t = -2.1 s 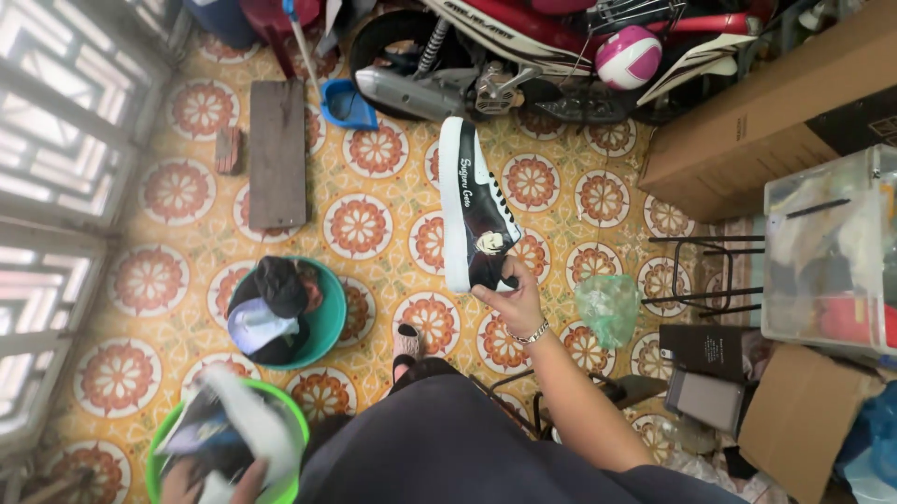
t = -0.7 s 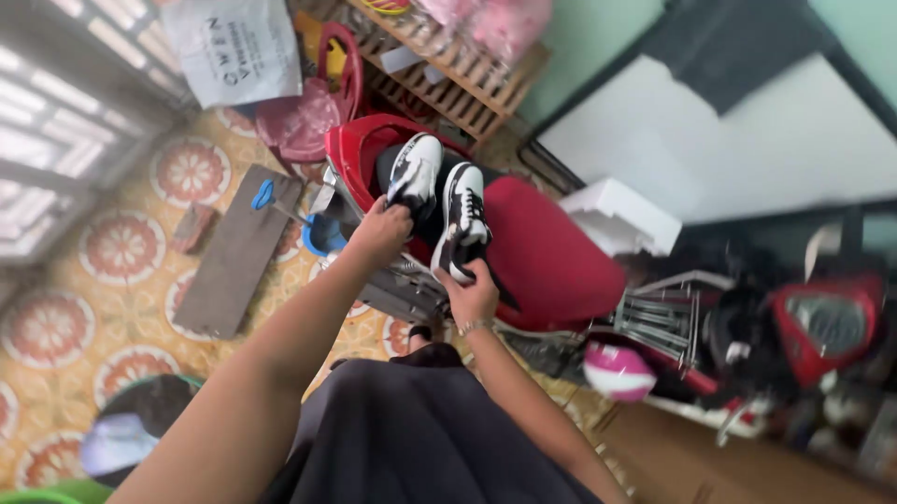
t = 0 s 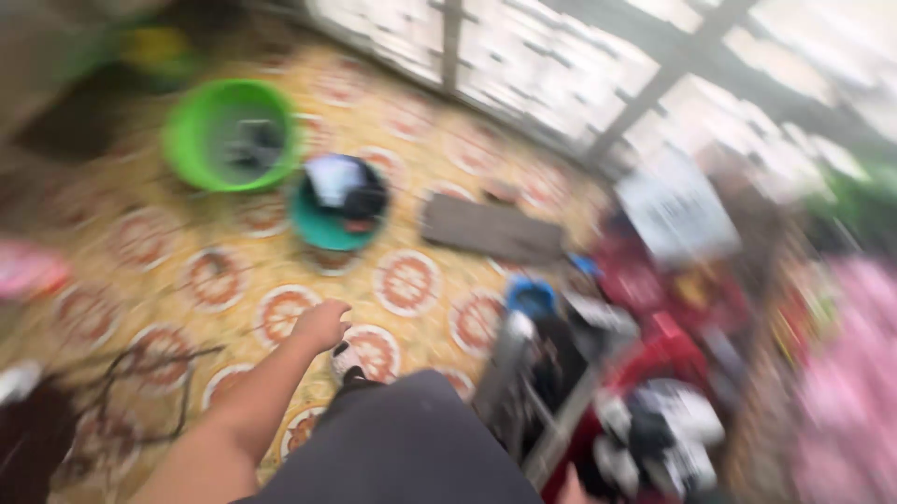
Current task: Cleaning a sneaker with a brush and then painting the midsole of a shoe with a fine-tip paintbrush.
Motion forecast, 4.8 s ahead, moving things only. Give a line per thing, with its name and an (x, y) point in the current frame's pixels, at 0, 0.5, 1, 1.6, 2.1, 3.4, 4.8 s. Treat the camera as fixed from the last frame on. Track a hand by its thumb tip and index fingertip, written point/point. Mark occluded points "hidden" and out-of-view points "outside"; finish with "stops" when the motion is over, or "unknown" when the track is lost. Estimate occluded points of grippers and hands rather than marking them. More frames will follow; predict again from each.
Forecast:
grey and white Nike sneaker: hidden outside outside outside (49, 391) outside outside
left hand: (348, 325)/(347, 305) (162, 422)/(162, 421) (80, 292)/(87, 286) outside (56, 388)/(53, 397) outside outside

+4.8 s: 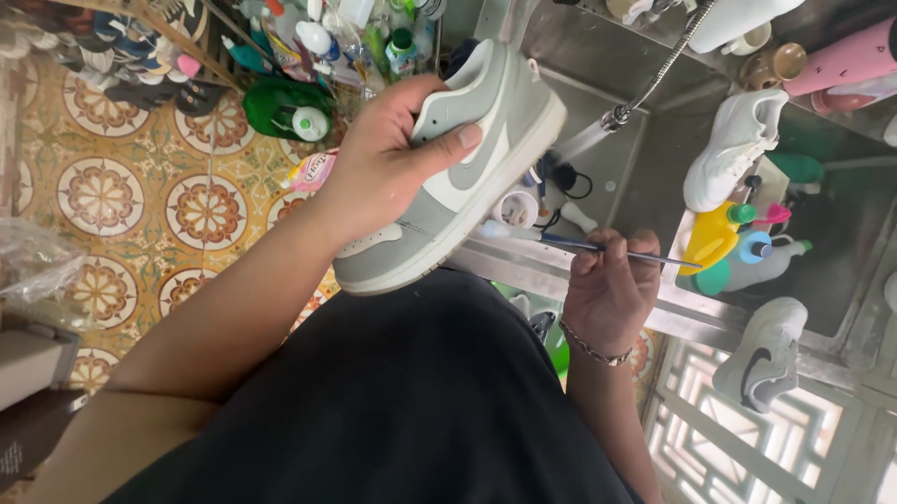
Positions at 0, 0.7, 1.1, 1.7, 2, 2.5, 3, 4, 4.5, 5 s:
grey and white Nike sneaker: (455, 175) (542, 206) (553, 207) (574, 199) (575, 196) (571, 197) (569, 197) (558, 208) (510, 204) (448, 189)
blue-handled paintbrush: (589, 246) (621, 254) (641, 274) (648, 272) (642, 295) (648, 276) (673, 256) (670, 301) (660, 273) (625, 258)
left hand: (477, 134)/(473, 118) (541, 165)/(529, 146) (555, 163)/(543, 146) (574, 166)/(560, 150) (581, 166)/(567, 145) (574, 168)/(567, 137) (568, 173)/(560, 144) (551, 176)/(539, 159) (510, 171)/(494, 162) (447, 156)/(449, 136)
right hand: (620, 247)/(632, 242) (652, 250)/(668, 243) (675, 286)/(692, 280) (679, 280)/(692, 284) (666, 303)/(687, 303) (685, 288)/(701, 293) (712, 261)/(725, 276) (687, 305)/(712, 313) (681, 274)/(704, 285) (657, 263)/(674, 273)

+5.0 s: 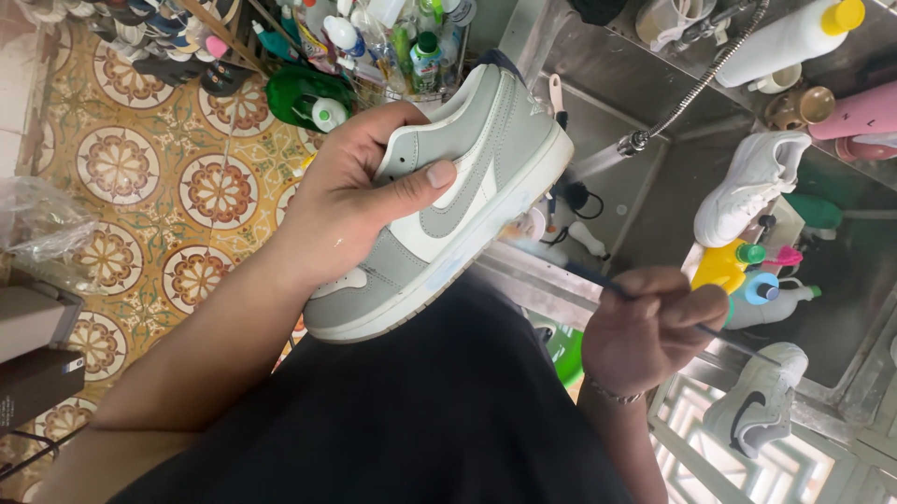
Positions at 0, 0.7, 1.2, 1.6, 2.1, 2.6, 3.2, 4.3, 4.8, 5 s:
grey and white Nike sneaker: (446, 210) (360, 156) (349, 156) (404, 152) (485, 176) (499, 190) (515, 193) (519, 195) (525, 197) (527, 199)
blue-handled paintbrush: (624, 291) (503, 221) (495, 218) (576, 243) (609, 278) (629, 302) (633, 308) (625, 314) (647, 294) (640, 314)
left hand: (450, 175)/(454, 154) (359, 116)/(354, 109) (351, 111)/(350, 109) (421, 93)/(415, 75) (515, 97)/(508, 70) (534, 112)/(522, 81) (555, 112)/(541, 77) (556, 119)/(535, 83) (560, 127)/(538, 96) (564, 132)/(538, 104)
right hand: (655, 301)/(672, 313) (481, 216)/(491, 215) (473, 214)/(481, 216) (591, 240)/(605, 240) (636, 280)/(647, 282) (657, 305)/(670, 304) (666, 299)/(674, 302) (656, 309)/(665, 305) (688, 288)/(694, 295) (677, 308)/(688, 309)

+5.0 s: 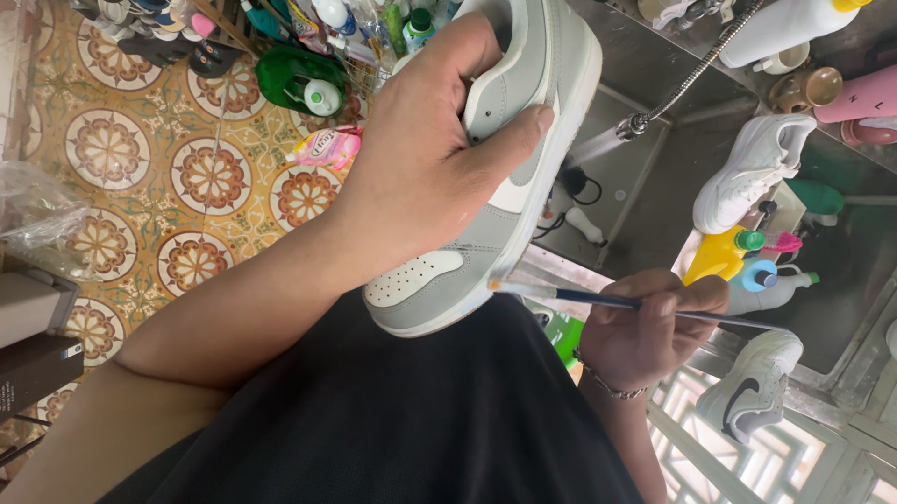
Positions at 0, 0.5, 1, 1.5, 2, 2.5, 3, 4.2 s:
grey and white Nike sneaker: (505, 185) (506, 189) (502, 186) (488, 182) (473, 178) (423, 140) (296, 103) (423, 178)
blue-handled paintbrush: (628, 304) (646, 281) (645, 290) (630, 294) (639, 278) (640, 221) (460, 204) (608, 222)
left hand: (544, 112)/(516, 81) (546, 126)/(518, 99) (534, 133)/(500, 113) (521, 117)/(495, 109) (512, 124)/(492, 107) (413, 116)/(398, 107) (283, 95)/(278, 77) (449, 135)/(456, 134)
right hand: (666, 299)/(678, 299) (684, 273)/(690, 285) (686, 284)/(691, 298) (661, 281)/(673, 292) (675, 271)/(681, 283) (673, 222)/(675, 237) (441, 201)/(447, 198) (628, 230)/(646, 236)

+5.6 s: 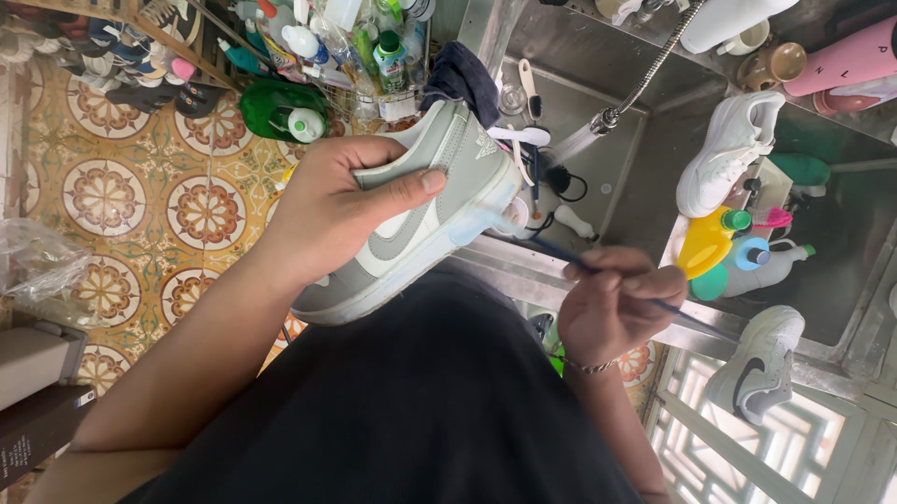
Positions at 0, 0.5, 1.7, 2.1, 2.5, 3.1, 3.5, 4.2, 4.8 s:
grey and white Nike sneaker: (418, 220) (416, 222) (402, 214) (397, 214) (405, 193) (309, 177) (327, 189) (404, 203) (417, 217)
blue-handled paintbrush: (605, 274) (624, 281) (616, 283) (613, 271) (621, 226) (452, 213) (491, 205) (560, 235) (577, 290)
left hand: (439, 181)/(436, 187) (438, 190)/(436, 191) (406, 188)/(403, 193) (400, 190)/(396, 196) (384, 210)/(378, 204) (300, 198)/(307, 173) (325, 183)/(323, 182) (410, 194)/(382, 203) (425, 207)/(381, 221)
right hand: (611, 275)/(640, 279) (625, 278)/(650, 285) (639, 277)/(662, 277) (629, 266)/(649, 268) (653, 221)/(647, 237) (426, 211)/(437, 209) (486, 194)/(496, 200) (577, 232)/(591, 234) (589, 291)/(615, 290)

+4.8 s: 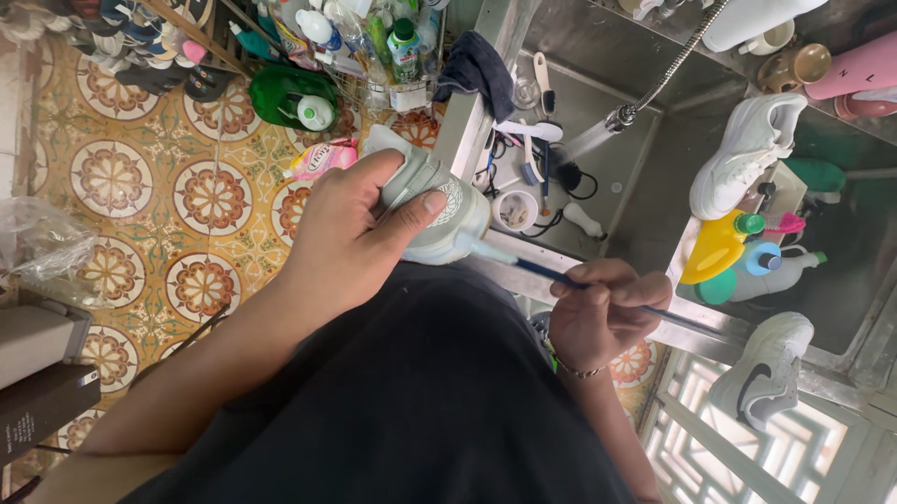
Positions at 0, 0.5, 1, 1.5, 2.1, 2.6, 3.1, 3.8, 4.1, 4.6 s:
grey and white Nike sneaker: (432, 207) (429, 211) (427, 212) (420, 208) (307, 144) (309, 190) (353, 157) (430, 173) (435, 180) (448, 183)
blue-handled paintbrush: (589, 288) (597, 275) (596, 260) (595, 277) (524, 205) (465, 207) (555, 220) (585, 262) (582, 282) (593, 276)
left hand: (441, 197)/(394, 210) (438, 204)/(407, 214) (433, 212)/(408, 220) (418, 209)/(408, 209) (239, 108)/(300, 113) (270, 168)/(296, 188) (348, 166)/(355, 199) (419, 202)/(394, 241) (423, 214)/(394, 250) (437, 228)/(396, 259)
right hand: (601, 289)/(628, 289) (612, 275)/(631, 279) (614, 258)/(637, 260) (615, 277)/(628, 279) (499, 199)/(513, 195) (439, 209)/(448, 207) (566, 210)/(578, 212) (587, 267)/(615, 262) (591, 288)/(615, 279) (612, 274)/(635, 270)

